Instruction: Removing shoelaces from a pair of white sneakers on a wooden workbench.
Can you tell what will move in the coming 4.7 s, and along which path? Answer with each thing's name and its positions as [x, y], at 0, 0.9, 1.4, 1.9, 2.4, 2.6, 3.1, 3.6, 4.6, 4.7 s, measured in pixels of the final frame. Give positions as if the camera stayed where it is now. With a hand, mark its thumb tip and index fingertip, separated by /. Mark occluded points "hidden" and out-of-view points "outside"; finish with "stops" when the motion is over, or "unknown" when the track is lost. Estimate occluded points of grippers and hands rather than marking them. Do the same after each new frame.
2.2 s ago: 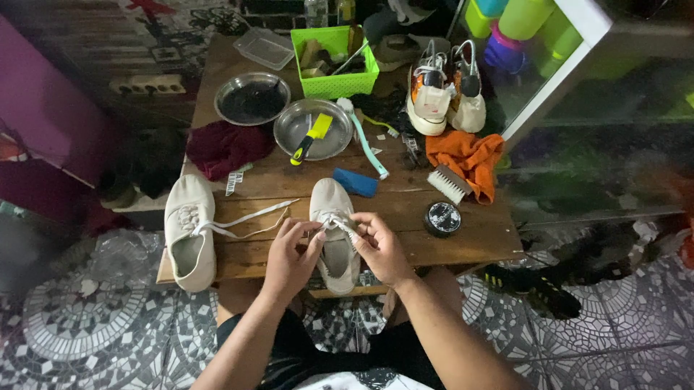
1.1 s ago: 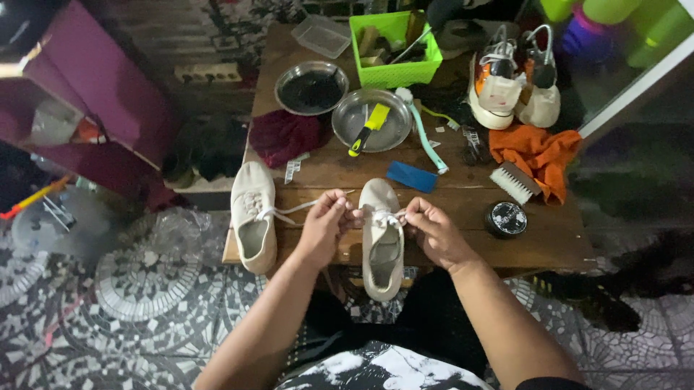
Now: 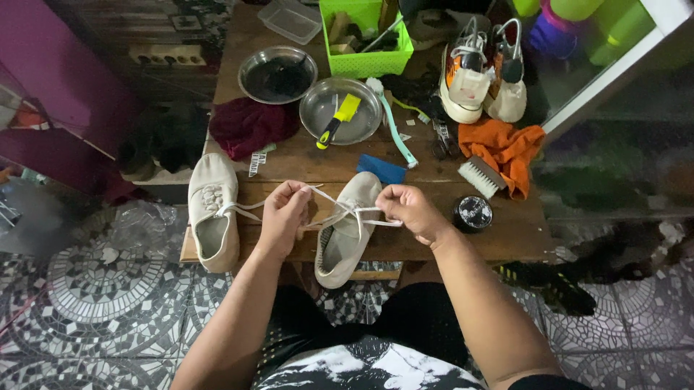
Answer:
white canvas sneaker: [347, 230] [350, 231] [351, 230] [348, 231] [351, 233] [352, 235] [350, 234] [351, 235] [352, 243] [353, 245]
left hand: [309, 190]/[310, 192] [300, 208]/[300, 208] [298, 220]/[301, 223] [332, 199]/[338, 197] [342, 211]/[339, 215] [342, 206]/[339, 210] [347, 211]/[342, 203] [344, 209]/[345, 193] [344, 217]/[342, 217] [344, 218]/[343, 216]
right hand: [374, 203]/[380, 206] [393, 196]/[398, 207] [406, 216]/[410, 227] [373, 217]/[372, 232] [361, 209]/[361, 210] [353, 207]/[354, 210] [355, 219]/[350, 213] [363, 213]/[360, 212] [358, 220]/[358, 216] [362, 220]/[361, 218]

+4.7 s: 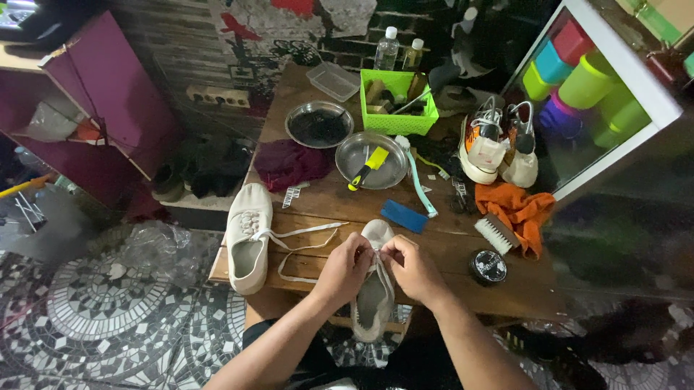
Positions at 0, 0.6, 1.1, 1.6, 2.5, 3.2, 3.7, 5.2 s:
white canvas sneaker: [373, 281] [376, 278] [376, 276] [378, 272] [374, 273] [374, 269] [372, 279] [371, 266]
white shoelace: [376, 259] [379, 254] [376, 251] [376, 249] [378, 251] [375, 248] [374, 256] [376, 242]
left hand: [368, 254]/[367, 252] [372, 255]/[370, 246] [368, 252]/[365, 246] [367, 248]/[363, 244] [370, 249]/[374, 238] [365, 242]/[367, 237] [358, 248]/[364, 239] [327, 220]/[325, 220]
right hand: [383, 258]/[383, 256] [388, 246]/[380, 235] [385, 253]/[384, 250] [385, 244]/[386, 250] [388, 246]/[384, 239] [382, 253]/[378, 250] [397, 254]/[392, 245] [431, 219]/[437, 236]

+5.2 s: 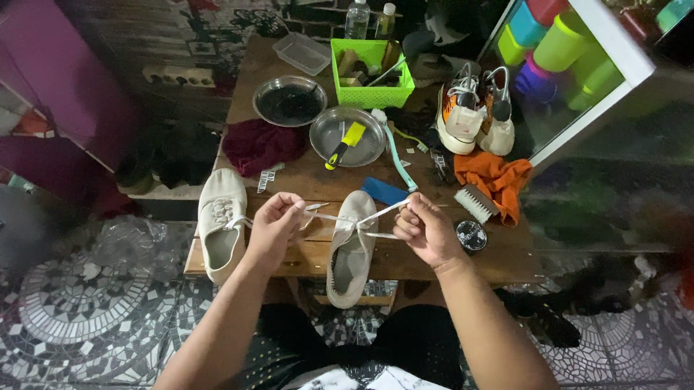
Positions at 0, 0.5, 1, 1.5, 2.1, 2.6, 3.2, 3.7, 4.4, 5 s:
white canvas sneaker: [351, 248] [350, 248] [347, 266] [358, 255] [355, 256] [355, 253] [351, 265] [346, 266] [354, 258] [364, 259]
white shoelace: [356, 223] [352, 221] [341, 250] [350, 237] [348, 241] [352, 233] [346, 238] [345, 245] [349, 233] [360, 230]
left hand: [303, 204]/[302, 203] [311, 198]/[311, 196] [321, 222]/[317, 217] [333, 243]/[334, 236] [340, 238]/[335, 241] [342, 233]/[339, 230] [336, 239]/[339, 227] [331, 234]/[331, 232] [322, 210]/[316, 203] [316, 199]/[317, 202]
right hand: [410, 196]/[417, 213] [388, 247]/[383, 242] [370, 260]/[378, 261] [378, 248]/[374, 252] [356, 239]/[354, 236] [357, 231]/[363, 235] [349, 238]/[346, 235] [359, 248]/[354, 240] [370, 235]/[366, 232] [374, 238]/[379, 238]

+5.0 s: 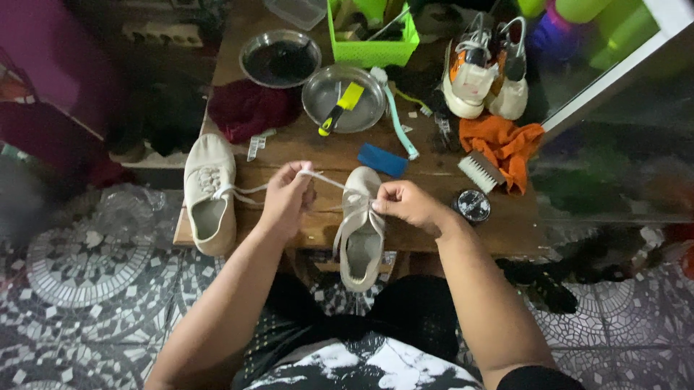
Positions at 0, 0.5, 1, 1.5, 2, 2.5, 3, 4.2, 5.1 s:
white canvas sneaker: [361, 229] [358, 222] [352, 223] [349, 228] [350, 224] [331, 212] [333, 215] [354, 228] [355, 232]
white shoelace: [357, 198] [351, 201] [364, 206] [371, 211] [370, 212] [374, 221] [346, 198] [343, 204] [335, 228]
left hand: [310, 166]/[312, 169] [309, 199]/[311, 176] [334, 220]/[336, 207] [328, 220]/[332, 200] [326, 218]/[324, 204] [309, 218]/[307, 201] [333, 196]/[335, 174] [331, 208]/[326, 202] [341, 215]/[341, 206]
right hand: [372, 207]/[377, 207] [368, 199]/[379, 203] [374, 187]/[383, 197] [396, 207]/[406, 214] [432, 234]/[443, 246] [473, 304]/[465, 317] [355, 221]/[363, 216] [366, 213]/[369, 208] [382, 210]/[375, 197]

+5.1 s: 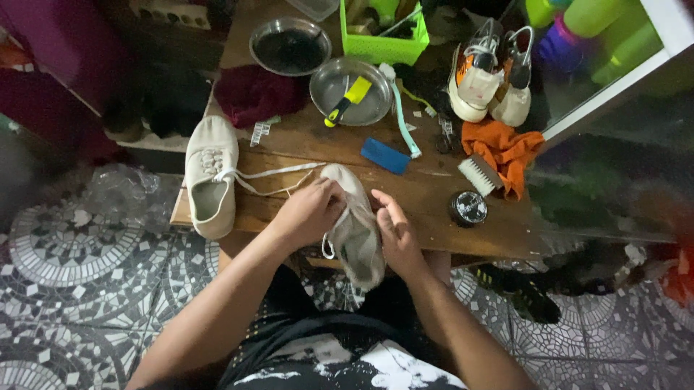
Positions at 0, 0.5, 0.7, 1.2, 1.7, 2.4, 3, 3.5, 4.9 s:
white canvas sneaker: [354, 225] [396, 288] [417, 290] [528, 290] [360, 204] [341, 181] stops
white shoelace: [334, 220] [376, 315] [353, 287] [292, 317] [234, 344] [308, 244] [305, 165] [334, 154] [305, 55]
left hand: [341, 207]/[341, 199] [368, 303]/[355, 304] [334, 322]/[315, 313] [36, 320]/[40, 326] [225, 334]/[191, 352] [270, 180]/[277, 188] [273, 221]/[269, 148] [330, 194]/[337, 206] [293, 51]/[297, 55]
right hand: [382, 205]/[375, 193] [425, 314]/[390, 230] [435, 327]/[422, 231] [540, 288]/[514, 219] [369, 177]/[357, 182] [327, 259]/[314, 274] [381, 189]/[376, 197] [360, 121]/[357, 125] [386, 217]/[386, 209]

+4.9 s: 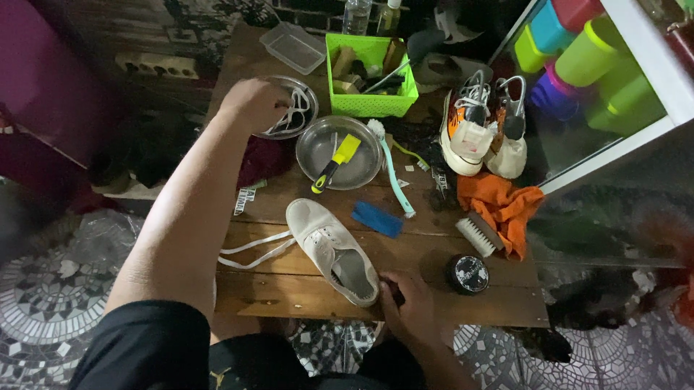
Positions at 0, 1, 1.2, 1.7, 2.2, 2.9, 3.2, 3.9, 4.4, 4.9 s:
white canvas sneaker: [332, 250] [348, 271] [351, 272] [320, 301] stops
white canvas sneaker: hidden [180, 272] [184, 281] [215, 316] [228, 300] [220, 325] [200, 346] [215, 300] [219, 297] [204, 309]
white shoelace: [256, 250] [256, 250] [256, 250] [256, 250] [254, 272] [243, 271] [245, 274] [243, 249] [245, 245] [242, 253]
left hand: [280, 108]/[285, 111] [185, 281]/[179, 260] [175, 266]/[171, 268] [222, 295]/[222, 294] [229, 283]/[232, 291] [221, 287]/[221, 264] [214, 272]/[208, 259] [186, 251]/[180, 246] [167, 246]/[167, 240] [153, 252]/[156, 244]
right hand: [382, 284]/[382, 273] [384, 325]/[389, 320] [380, 323]/[390, 314] [272, 306]/[257, 306] [262, 285]/[264, 282] [246, 275]/[248, 276] [244, 288]/[240, 269] [284, 235]/[288, 238] [292, 234]/[304, 235] [319, 231]/[317, 245]

